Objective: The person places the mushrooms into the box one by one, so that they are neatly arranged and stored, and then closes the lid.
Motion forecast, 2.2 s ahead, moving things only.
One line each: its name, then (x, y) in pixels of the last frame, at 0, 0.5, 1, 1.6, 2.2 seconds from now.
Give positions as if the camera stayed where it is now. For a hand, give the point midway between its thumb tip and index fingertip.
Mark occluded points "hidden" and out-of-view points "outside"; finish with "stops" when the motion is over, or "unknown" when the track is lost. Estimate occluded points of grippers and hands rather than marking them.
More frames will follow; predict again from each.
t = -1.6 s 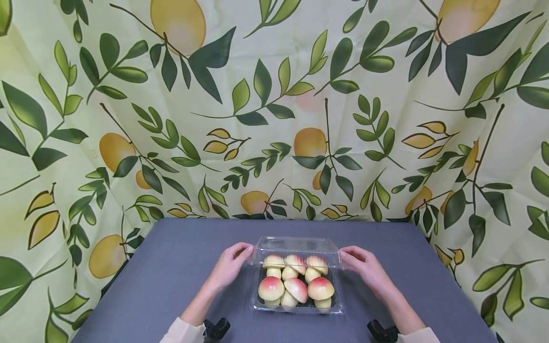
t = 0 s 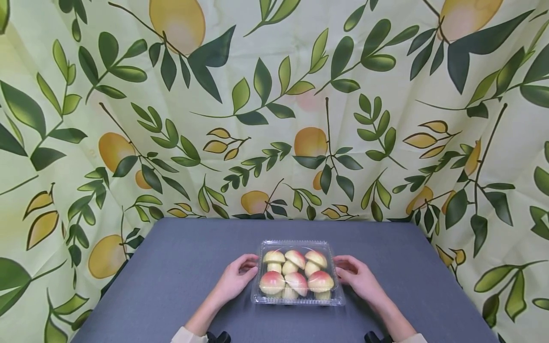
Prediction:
right hand: (337, 267) (339, 274) (339, 284) stops

